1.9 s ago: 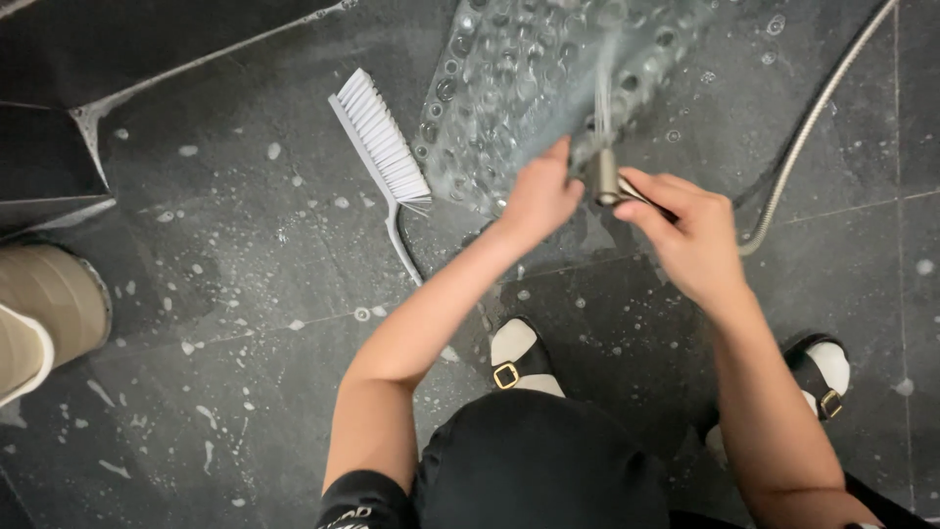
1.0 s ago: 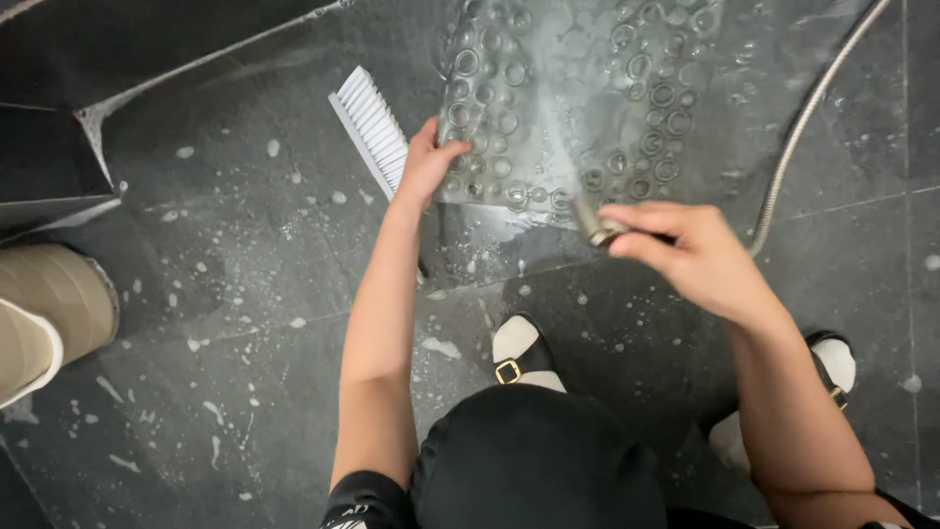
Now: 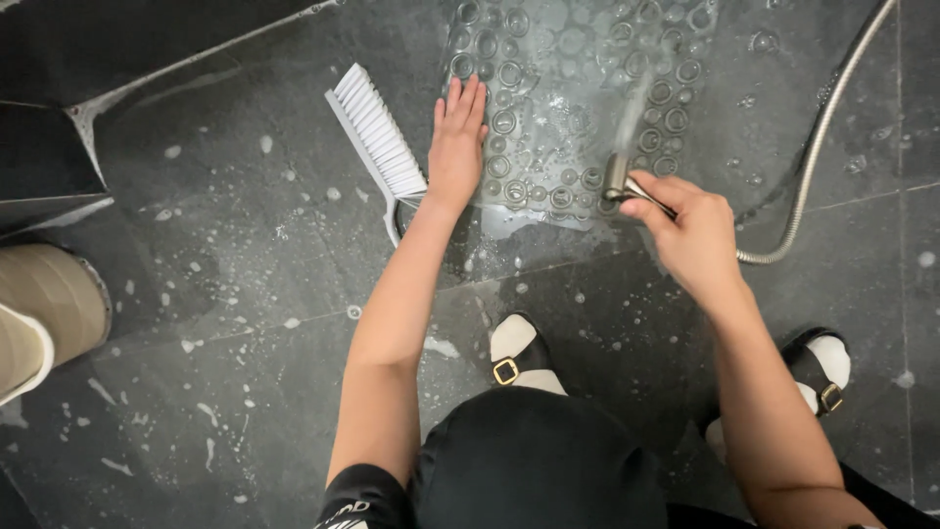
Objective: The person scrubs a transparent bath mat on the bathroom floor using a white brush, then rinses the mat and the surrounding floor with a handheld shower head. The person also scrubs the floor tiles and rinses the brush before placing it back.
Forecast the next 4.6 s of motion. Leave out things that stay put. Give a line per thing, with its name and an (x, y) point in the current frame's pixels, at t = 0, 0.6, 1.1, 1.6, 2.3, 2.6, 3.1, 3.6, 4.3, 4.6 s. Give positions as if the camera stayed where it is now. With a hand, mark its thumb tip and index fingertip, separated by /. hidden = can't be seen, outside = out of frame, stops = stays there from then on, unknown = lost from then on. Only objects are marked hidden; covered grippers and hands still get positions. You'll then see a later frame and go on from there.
metal handheld sprayer with hose: (618, 182) (660, 160) (548, 249) (527, 236) (524, 198) (502, 222) (524, 146) (521, 112) (620, 251) (650, 253)
left hand: (481, 129)/(480, 83) (482, 130)/(481, 84) (439, 118)/(436, 104) (447, 130)/(437, 109) (467, 132)/(432, 104) (467, 135)/(437, 115) (470, 128)/(442, 78) (518, 134)/(494, 75) (525, 141)/(516, 88) (603, 225)/(611, 152)
right hand: (624, 203)/(634, 173) (660, 188)/(674, 158) (574, 266)/(555, 234) (547, 262)/(533, 225) (541, 223)/(532, 188) (524, 239)/(507, 206) (541, 173)/(535, 135) (537, 144)/(537, 105) (633, 268)/(631, 246) (667, 264)/(668, 243)

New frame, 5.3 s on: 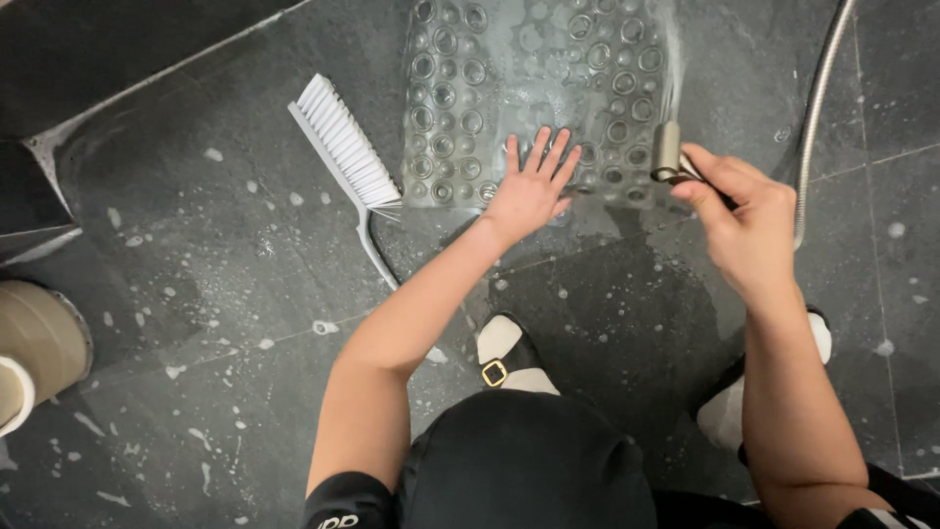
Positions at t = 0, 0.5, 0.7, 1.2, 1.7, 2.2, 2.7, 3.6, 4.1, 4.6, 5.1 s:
metal handheld sprayer with hose: (670, 159) (727, 99) (873, 2) outside outside outside (520, 119) (467, 182) (498, 163) (453, 160) (395, 173)
left hand: (565, 207)/(576, 148) (532, 167)/(540, 139) (519, 148)/(524, 132) (580, 221)/(585, 159) (528, 64)/(519, 32) (502, 53)/(493, 25) (448, 54)/(470, 59) (448, 168)/(383, 129) (458, 163)/(399, 106) (426, 154)/(466, 150) (405, 162)/(415, 162)
right hand: (677, 188)/(685, 153) (722, 138)/(728, 120) (850, 47)/(813, 60) outside outside (792, 16)/outside (550, 123)/(532, 138) (489, 207)/(475, 174) (512, 186)/(505, 151) (469, 189)/(459, 148) (533, 109)/(526, 96)

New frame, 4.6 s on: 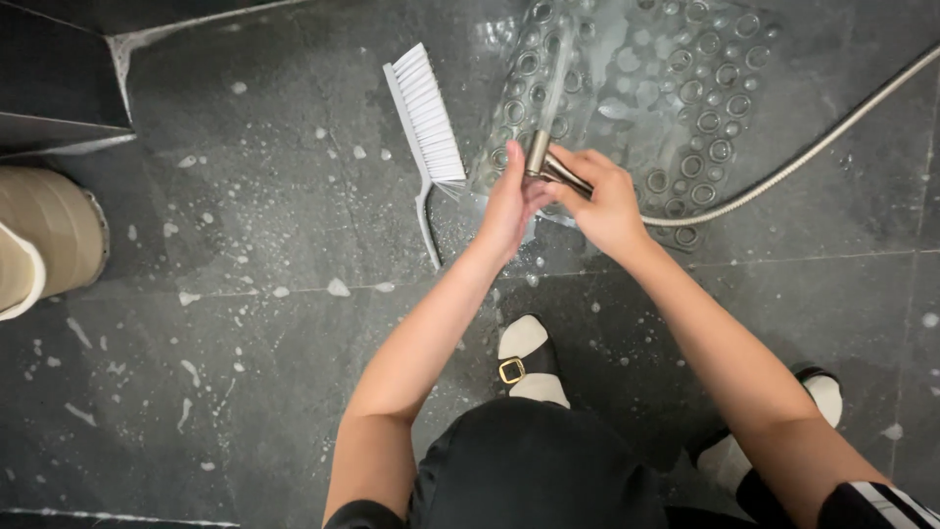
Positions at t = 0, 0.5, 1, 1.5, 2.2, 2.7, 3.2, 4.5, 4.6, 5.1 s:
transparent bath mat: (629, 91) (629, 91) (629, 91) (629, 91) (625, 84) (632, 119) outside outside outside outside
metal handheld sprayer with hose: (540, 157) (478, 157) (480, 173) (476, 189) (474, 202) (514, 192) (553, 223) hidden hidden hidden
left hand: (516, 146)/(549, 152) (491, 149)/(498, 152) (489, 164)/(495, 165) (492, 185)/(491, 185) (489, 201)/(477, 196) (524, 195)/(506, 175) (586, 226)/(546, 160) outside outside outside
right hand: (553, 188)/(554, 147) (626, 129)/(622, 115) (510, 154)/(551, 120) (500, 186)/(526, 109) (511, 157)/(464, 145) (678, 60)/(660, 29) outside unknown

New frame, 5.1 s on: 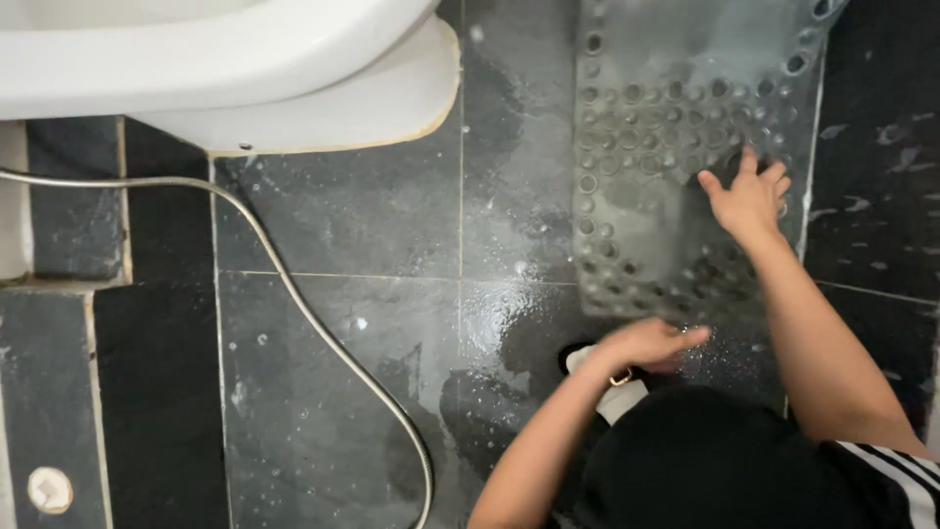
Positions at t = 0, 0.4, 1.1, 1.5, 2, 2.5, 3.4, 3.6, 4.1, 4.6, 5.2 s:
transparent bath mat: (690, 132) (700, 112) (751, 89) (778, 117) (720, 219) hidden hidden hidden hidden hidden hidden
left hand: (696, 323)/(679, 343) (605, 198)/(571, 183) (633, 159)/(620, 146) (649, 174)/(640, 149) (632, 304)/(625, 261) (348, 493)/(334, 464) outside outside outside outside outside
right hand: (701, 176)/(753, 141) (745, 151)/(820, 114) (725, 125)/(777, 81) (771, 135)/(821, 96) (668, 239)/(690, 207) (450, 347)/(418, 352) outside outside outside outside outside

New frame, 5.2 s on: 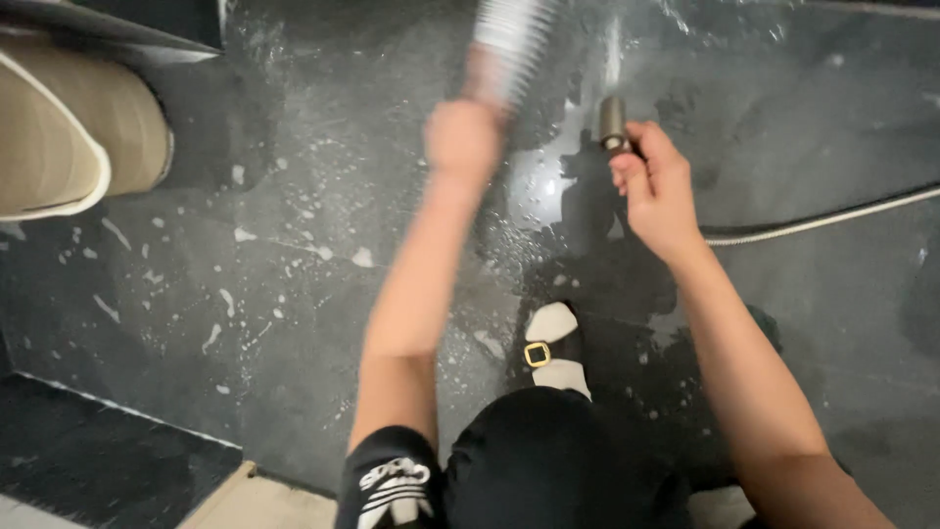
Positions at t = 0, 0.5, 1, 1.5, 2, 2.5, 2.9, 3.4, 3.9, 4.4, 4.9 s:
metal handheld sprayer with hose: (615, 126) (520, 151) (434, 110) (395, 99) (370, 108) (334, 148) (336, 161) (390, 270) (425, 298) (453, 229) (535, 198)
white scrub brush: (502, 56) (324, 74) (313, 68) (252, 49) (270, 44) (174, 101) (222, 95) (387, 241) (373, 263) (430, 178) (376, 80)
left hand: (490, 112)/(476, 106) (374, 117)/(337, 94) (363, 91)/(323, 57) (296, 62)/(247, 36) (295, 42)/(260, 39) (220, 120)/(183, 89) (265, 139)/(222, 95) (404, 299)/(389, 258) (400, 305)/(361, 278) (452, 247)/(435, 202) (415, 148)/(406, 141)
right hand: (621, 154)/(615, 136) (536, 175)/(519, 163) (452, 125)/(433, 119) (411, 117)/(399, 110) (381, 115)/(378, 91) (344, 168)/(342, 136) (349, 184)/(345, 151) (407, 281)/(393, 261) (446, 304)/(427, 287) (463, 247)/(456, 229) (541, 215)/(538, 193)

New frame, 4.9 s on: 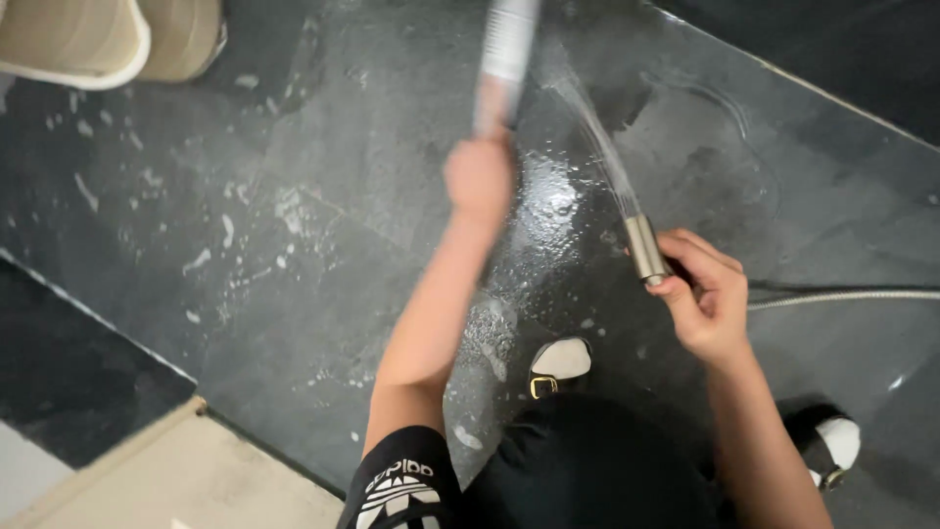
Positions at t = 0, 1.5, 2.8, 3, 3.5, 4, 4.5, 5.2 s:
metal handheld sprayer with hose: (648, 253) outside outside outside outside outside outside outside
white scrub brush: (502, 62) outside outside outside outside outside outside outside
left hand: (501, 140)/(493, 129) outside outside outside outside outside outside outside
right hand: (654, 274)/(648, 246) outside outside outside outside outside outside outside

